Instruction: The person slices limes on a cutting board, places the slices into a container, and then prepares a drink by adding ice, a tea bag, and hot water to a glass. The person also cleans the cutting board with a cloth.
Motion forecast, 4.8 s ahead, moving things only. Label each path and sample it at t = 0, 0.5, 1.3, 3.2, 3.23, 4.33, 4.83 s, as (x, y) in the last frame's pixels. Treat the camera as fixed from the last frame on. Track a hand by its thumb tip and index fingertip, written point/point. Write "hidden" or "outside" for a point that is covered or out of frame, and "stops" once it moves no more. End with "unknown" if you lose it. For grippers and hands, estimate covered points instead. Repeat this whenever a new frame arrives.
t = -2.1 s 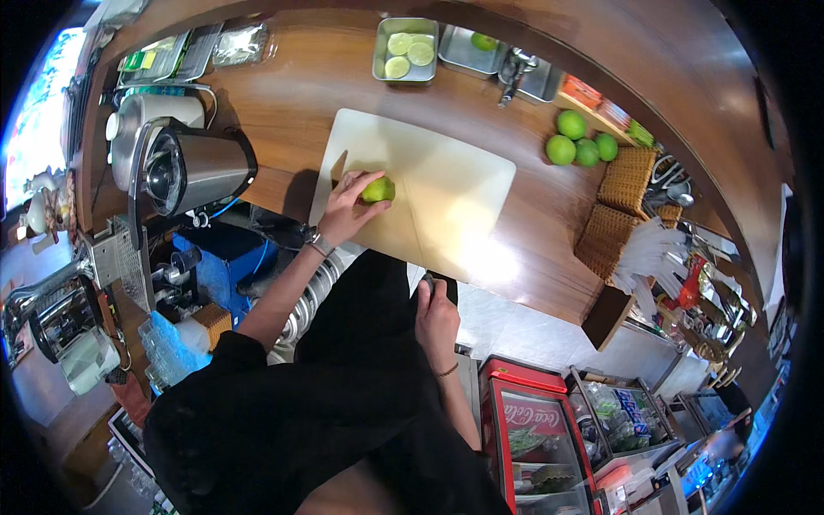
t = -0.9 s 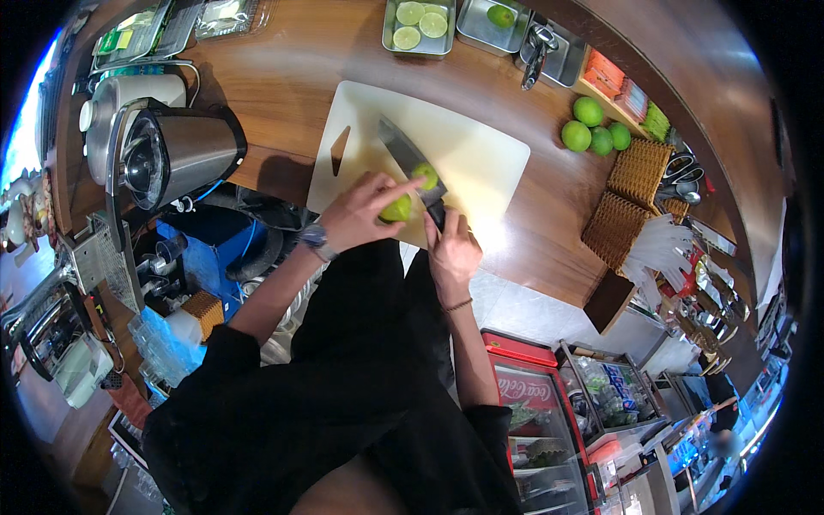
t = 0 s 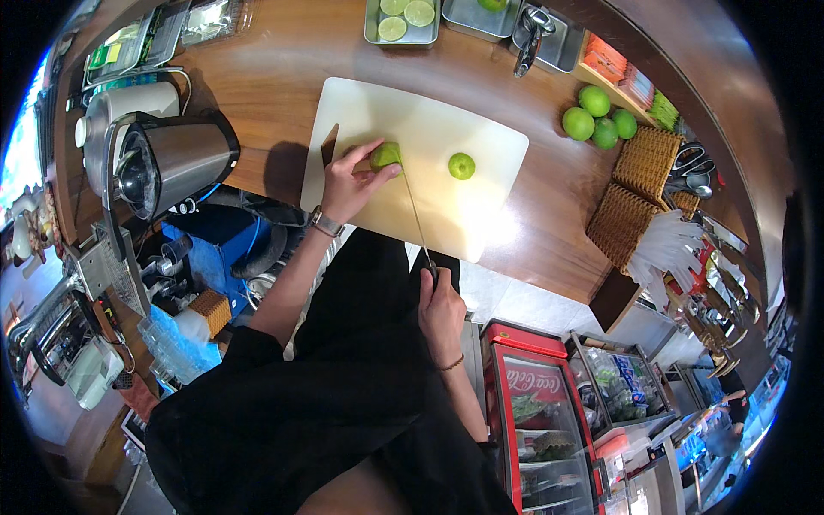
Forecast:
black-handled kitchen knife: (418, 225) (397, 149) (414, 220) (417, 209) (417, 211) (415, 214) (398, 168)
right hand: (424, 272)/(435, 279) (400, 195)/(414, 203) (420, 267)/(434, 275) (422, 255)/(437, 264) (421, 257)/(435, 266) (421, 263)/(432, 270) (405, 221)/(418, 226)

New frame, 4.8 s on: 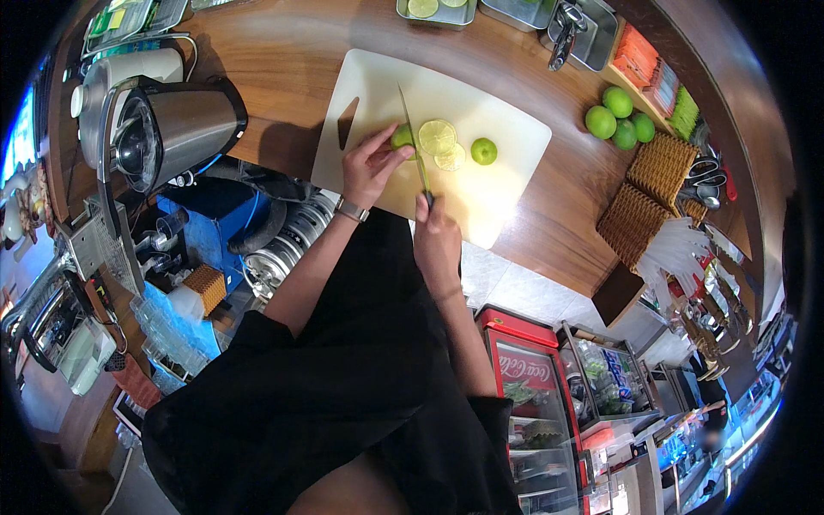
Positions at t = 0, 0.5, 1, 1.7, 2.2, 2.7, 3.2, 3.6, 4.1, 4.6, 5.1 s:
black-handled kitchen knife: (416, 148) (425, 187) (427, 199) (412, 150) (426, 195) (410, 143) (411, 156) (468, 175) (470, 237) (422, 202) (436, 50)
green lime: (403, 139) (402, 142) (402, 143) (401, 139) (402, 141) (400, 139) (398, 138) (384, 92) outside stops
bunch of lime slices: (442, 144) (442, 144) (442, 144) (442, 144) (442, 144) (442, 144) (442, 144) (442, 144) (443, 144) (433, 147) outside
left hand: (405, 152)/(395, 125) (409, 153)/(400, 126) (403, 153)/(394, 130) (405, 153)/(395, 129) (405, 152)/(396, 130) (403, 153)/(396, 130) (401, 150)/(393, 128) (368, 91)/(376, 77) (441, 162)/(464, 103) (439, 172)/(441, 112) (458, 13)/outside
right hand: (420, 203)/(433, 208) (428, 226)/(440, 238) (432, 249)/(444, 258) (413, 200)/(426, 207) (429, 247)/(442, 257) (415, 204)/(429, 209) (415, 205)/(428, 213) (467, 228)/(474, 232) (480, 271)/(463, 285) (437, 219)/(418, 237) (450, 52)/(428, 75)

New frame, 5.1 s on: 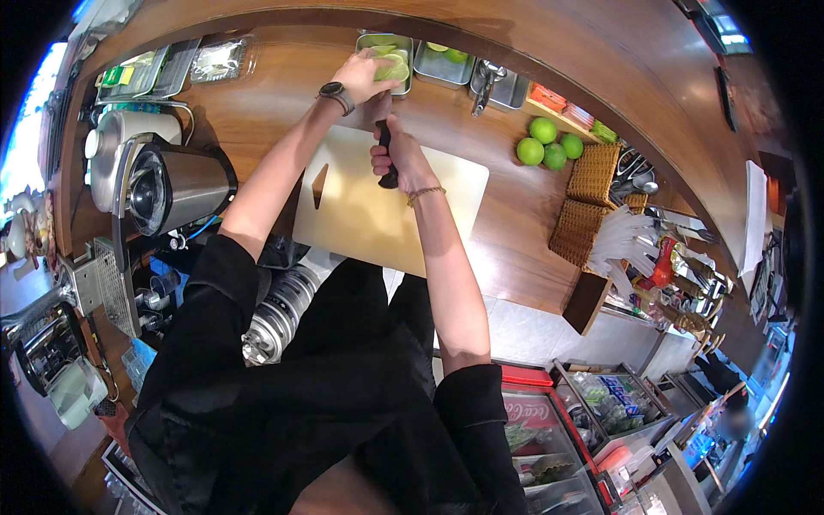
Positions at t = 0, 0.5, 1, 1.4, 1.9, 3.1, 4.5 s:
black-handled kitchen knife: (382, 118) (493, 280) (488, 273) (432, 246) (399, 249) (399, 239) (388, 205)
green lime: (529, 151) (529, 151) (510, 159) (367, 197) (374, 196) (372, 187) (372, 188)
left hand: (400, 85)/(392, 61) (442, 192)/(446, 174) (509, 176)/(506, 142) (366, 210)/(370, 182) (380, 202)/(370, 181) (378, 193)/(370, 172) (377, 195)/(368, 175)
right hand: (394, 118)/(379, 140) (500, 315)/(479, 331) (486, 312)/(469, 323) (434, 279)/(439, 284) (409, 293)/(418, 299) (405, 277)/(416, 285) (394, 249)/(405, 257)

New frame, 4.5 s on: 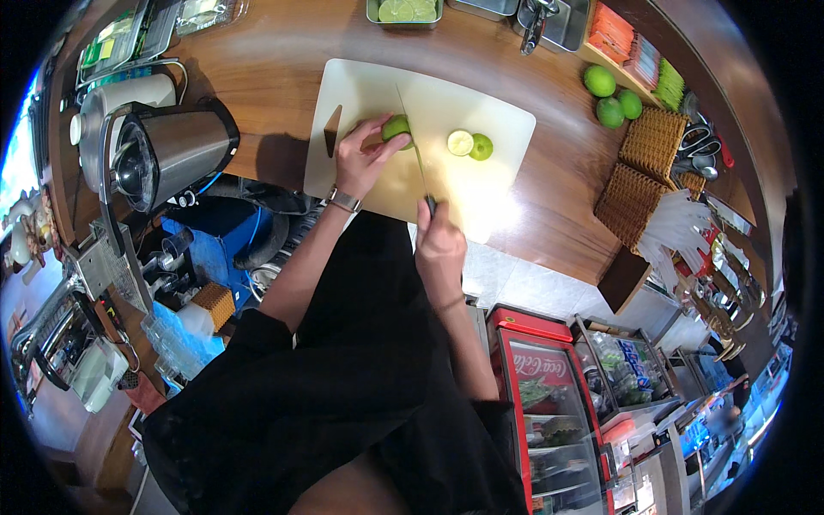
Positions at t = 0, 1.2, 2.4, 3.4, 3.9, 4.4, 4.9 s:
black-handled kitchen knife: (416, 152) (413, 140) (409, 125) (425, 192) (412, 149) (423, 177) (407, 140)
right hand: (423, 204)/(435, 213) (414, 184)/(430, 194) (411, 171)/(427, 182) (428, 242)/(443, 254) (414, 198)/(430, 205) (429, 233)/(445, 242) (410, 187)/(425, 199)

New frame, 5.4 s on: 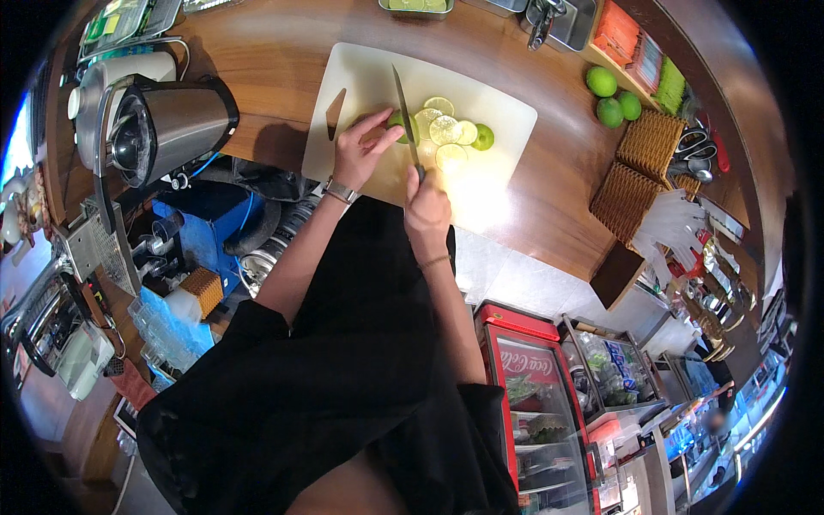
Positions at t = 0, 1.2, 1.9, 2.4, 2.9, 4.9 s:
black-handled kitchen knife: (408, 129) (414, 163) (409, 155) (473, 230) (441, 199) (457, 81)
green lime: (399, 125) (397, 129) (328, 136) outside stops
bunch of lime slices: (442, 133) (442, 133) (442, 133) (442, 133) (447, 148) outside
left hand: (398, 129)/(391, 108) (401, 135)/(394, 114) (318, 141)/(320, 122) (476, 47)/(471, 10) (430, 166)/(455, 112) outside
right hand: (411, 167)/(424, 177) (411, 204)/(426, 215) (420, 205)/(440, 203) (479, 271)/(459, 278) (449, 224)/(433, 235) (473, 107)/(448, 131)

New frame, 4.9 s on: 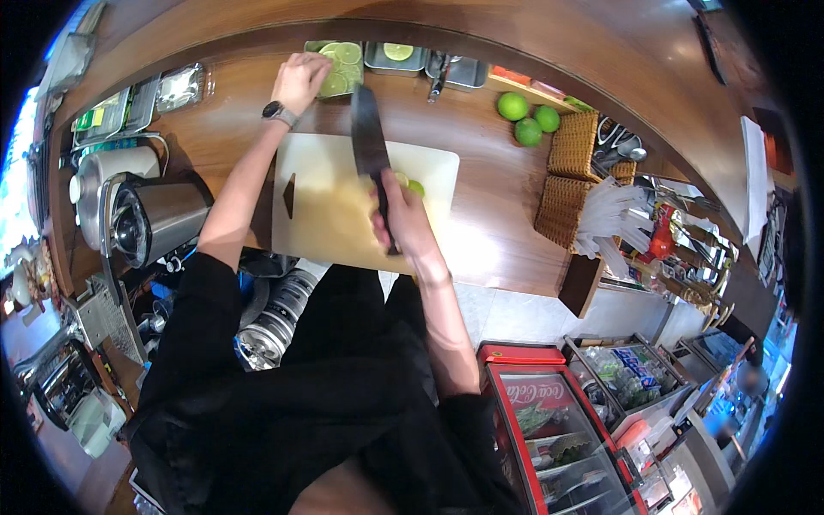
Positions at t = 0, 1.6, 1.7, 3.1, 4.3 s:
black-handled kitchen knife: (372, 152) (435, 239) (449, 243) (373, 255) (385, 250)
dark green lime: (528, 131) (528, 131) (528, 131) (332, 206) (349, 203)
bunch of lime slices: (339, 67) (325, 79) stops
left hand: (327, 68)/(328, 61) (237, 256)/(223, 244) (242, 242)/(229, 229) (341, 213)/(327, 193) (363, 209)/(356, 192)
right hand: (388, 171)/(375, 195) (468, 275)/(453, 292) (464, 277)/(449, 294) (386, 299)/(400, 297) (396, 299)/(409, 301)

